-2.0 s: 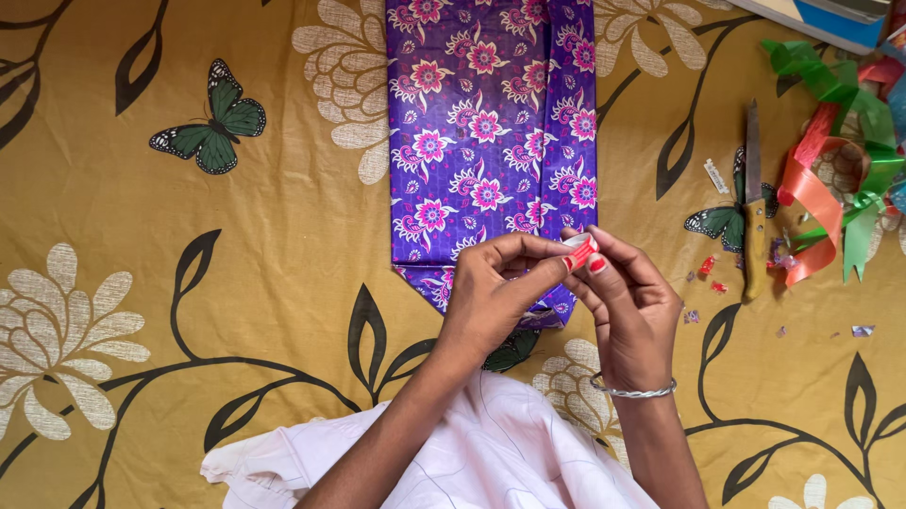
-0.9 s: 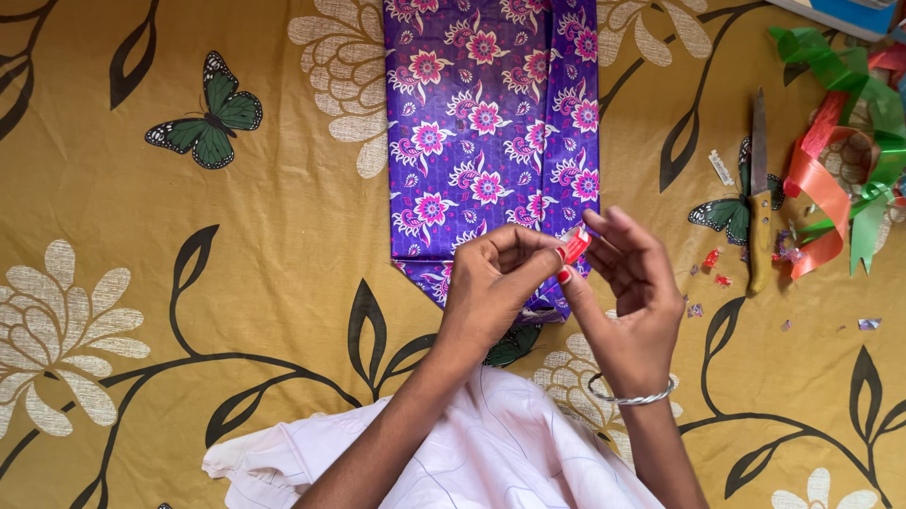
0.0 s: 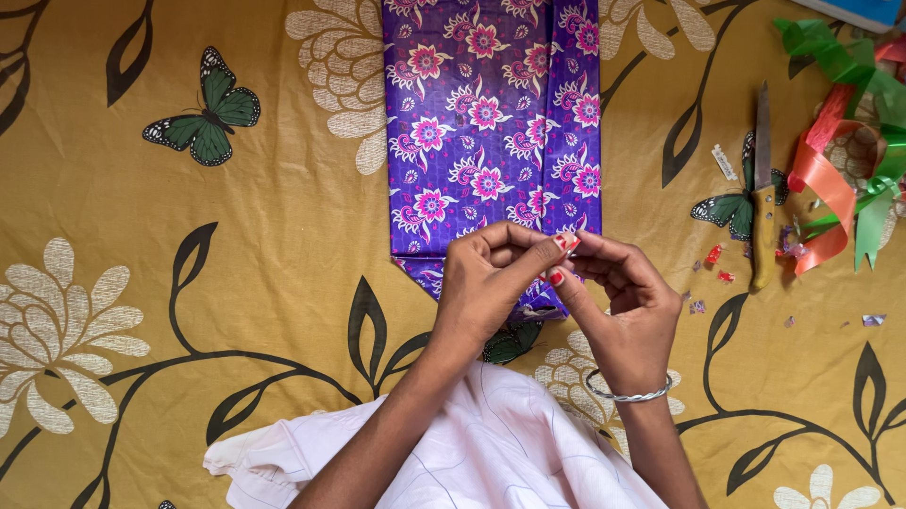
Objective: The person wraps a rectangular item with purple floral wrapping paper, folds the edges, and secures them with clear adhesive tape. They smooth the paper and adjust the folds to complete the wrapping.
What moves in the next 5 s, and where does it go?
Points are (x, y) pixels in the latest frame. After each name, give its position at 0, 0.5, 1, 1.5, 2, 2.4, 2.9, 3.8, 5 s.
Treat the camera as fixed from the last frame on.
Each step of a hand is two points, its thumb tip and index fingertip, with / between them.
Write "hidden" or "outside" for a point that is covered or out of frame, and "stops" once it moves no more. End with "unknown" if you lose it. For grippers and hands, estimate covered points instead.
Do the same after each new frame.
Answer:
small tape roll with red and white label: (566, 245) (568, 245) (569, 241) (577, 250) (574, 247) (576, 250) (576, 246) (565, 218) (534, 191)
left hand: (554, 244)/(554, 247) (552, 246)/(557, 241) (551, 249)/(555, 241) (562, 252)/(569, 239) (554, 245)/(566, 235) (560, 249)/(571, 240) (557, 241)/(570, 234) (551, 218)/(563, 205) (526, 196)/(538, 179)
right hand: (559, 278)/(580, 237) (557, 278)/(589, 232) (556, 274)/(593, 226) (589, 255)/(594, 231) (607, 254)/(606, 236) (594, 251)/(596, 231) (608, 249)/(605, 233) (586, 217)/(575, 197) (557, 191)/(547, 171)

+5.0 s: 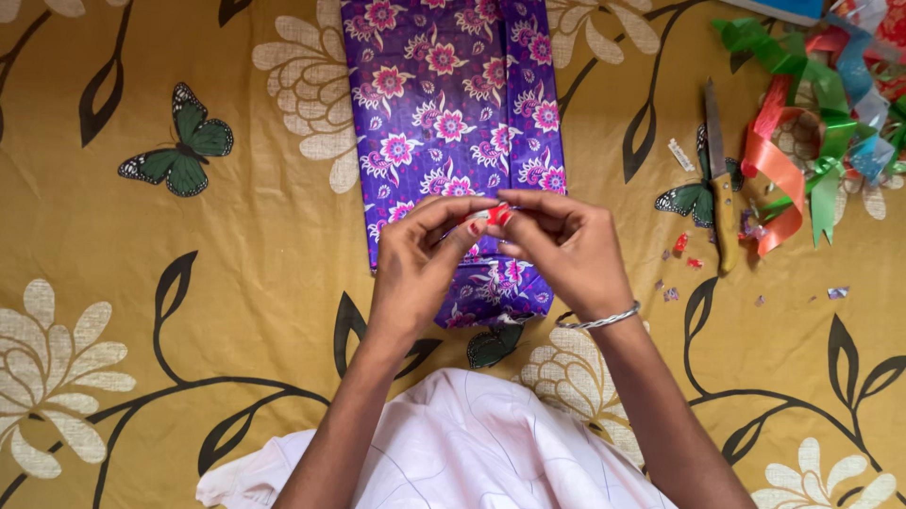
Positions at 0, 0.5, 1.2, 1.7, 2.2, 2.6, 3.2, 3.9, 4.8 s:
small tape roll with red and white label: (490, 216) (482, 215) (487, 213) (490, 212) (500, 206) (514, 202) (528, 204) (547, 168) (530, 87)
left hand: (479, 223)/(491, 205) (465, 215)/(474, 199) (477, 223)/(480, 204) (483, 225)/(486, 204) (496, 217)/(492, 193) (512, 217)/(504, 194) (522, 215)/(518, 192) (542, 180)/(532, 160) (531, 87)/(526, 54)
right hand: (511, 215)/(502, 197) (512, 219)/(499, 204) (499, 224)/(499, 195) (501, 215)/(503, 183) (527, 204)/(510, 184) (543, 202)/(521, 178) (552, 207)/(528, 182) (570, 164)/(543, 150) (564, 83)/(540, 71)

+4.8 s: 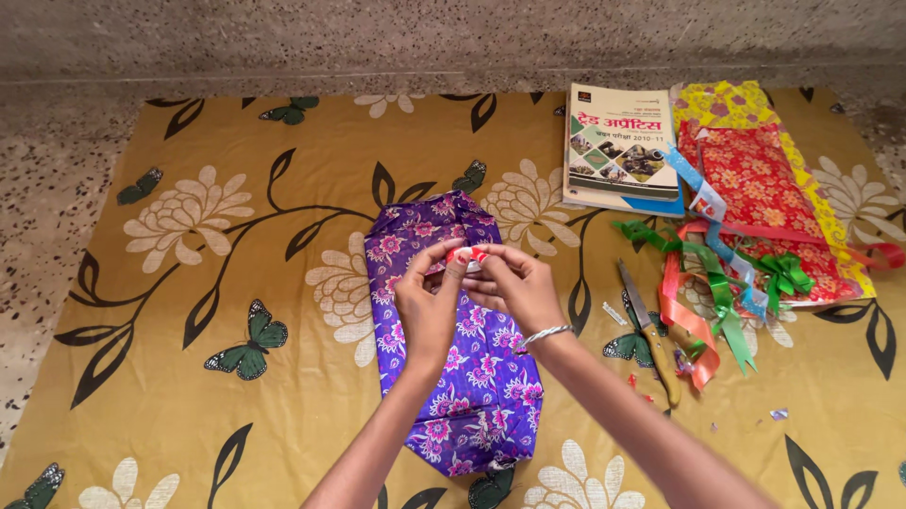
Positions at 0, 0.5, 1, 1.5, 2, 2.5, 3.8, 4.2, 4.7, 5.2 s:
small tape roll with red and white label: (467, 259) (464, 260) (484, 266) (483, 267) (487, 280) (488, 284) (507, 297) stops
left hand: (462, 256)/(459, 242) (451, 254)/(454, 242) (481, 269)/(481, 255) (475, 261)/(478, 251) (475, 278)/(478, 267) (476, 281)/(478, 270) (490, 297)/(494, 283) (477, 289)/(482, 279) (492, 299)/(493, 288) (490, 294)/(494, 281)
right hand: (489, 255)/(476, 252) (493, 263)/(479, 253) (498, 263)/(486, 255) (502, 268)/(492, 259) (505, 278)/(494, 269) (510, 285)/(501, 273) (520, 291)/(516, 273) stops

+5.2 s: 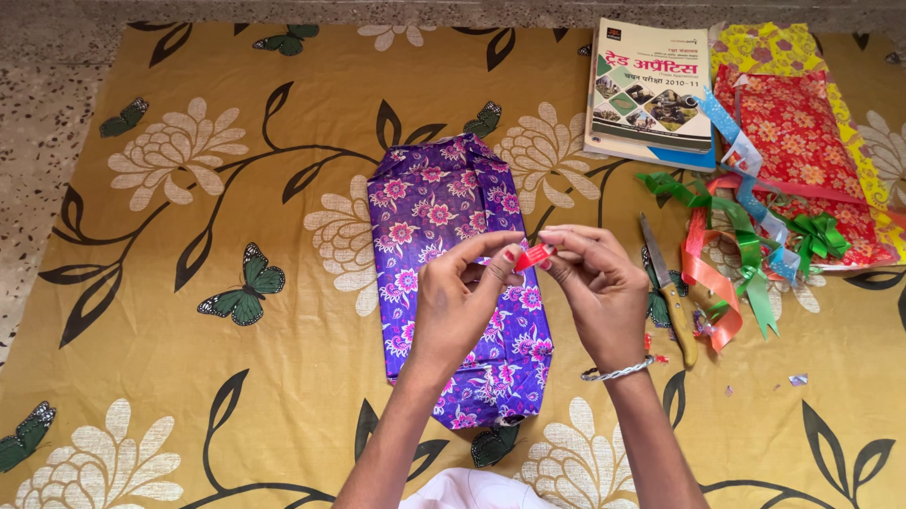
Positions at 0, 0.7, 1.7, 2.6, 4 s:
small tape roll with red and white label: (532, 257) (530, 253) (550, 251) (555, 262) (550, 265)
left hand: (513, 253)/(518, 238) (526, 263)/(524, 258) (530, 270)/(535, 240) (538, 283)/(544, 251) (535, 276)/(537, 244)
right hand: (545, 258)/(546, 235) (542, 265)/(547, 237) (587, 247)/(554, 241) (590, 245)/(559, 255) (584, 252)/(541, 264)

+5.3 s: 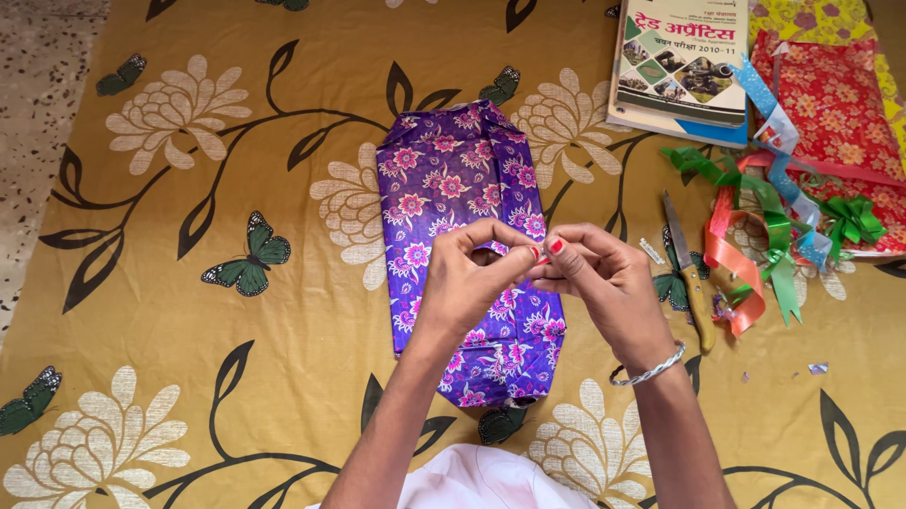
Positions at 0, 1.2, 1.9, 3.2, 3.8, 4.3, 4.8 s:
left hand: (529, 251)/(528, 251) (533, 253)/(536, 219) (511, 247)/(514, 230) (519, 256)/(520, 227) (540, 265)/(540, 219) (524, 264)/(537, 227) (522, 254)/(535, 240)
right hand: (559, 246)/(544, 239) (587, 232)/(551, 239) (552, 263)/(535, 264) (530, 285)/(536, 268) (555, 260)/(552, 240) (555, 261)/(551, 244) (554, 265)/(550, 248)

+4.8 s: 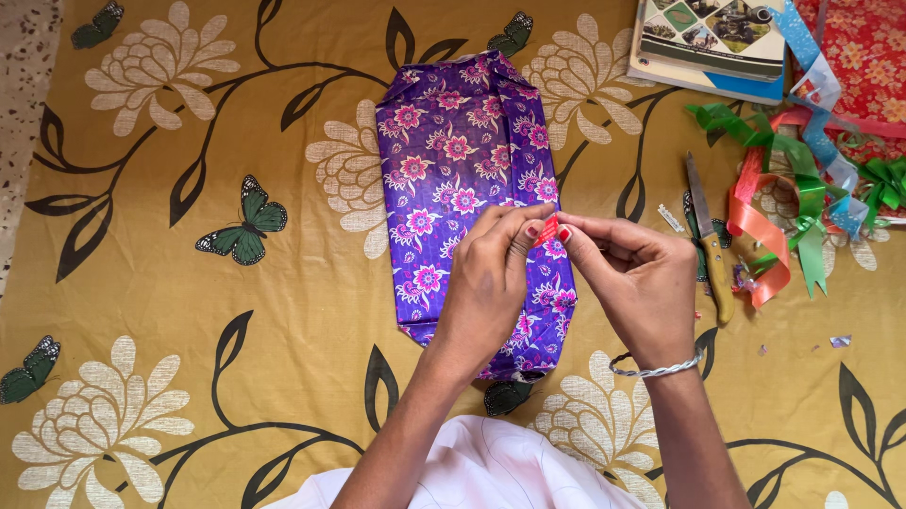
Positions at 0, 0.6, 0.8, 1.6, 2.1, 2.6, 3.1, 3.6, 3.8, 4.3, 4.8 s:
left hand: (534, 222)/(549, 206) (538, 224)/(549, 216) (537, 226)/(548, 217) (535, 241)/(537, 198) (532, 236)/(544, 209) (520, 226)/(537, 208) (546, 253)/(561, 201) (533, 246)/(550, 188) (535, 242)/(550, 187) (526, 262)/(559, 194) (526, 265)/(566, 200)
right hand: (569, 233)/(566, 214) (572, 234)/(570, 222) (566, 241)/(564, 228) (556, 254)/(559, 203) (550, 263)/(553, 208) (549, 258)/(552, 204) (575, 246)/(570, 219) (589, 231)/(584, 213) (573, 238)/(572, 219) (571, 236)/(580, 228) (585, 233)/(588, 224)

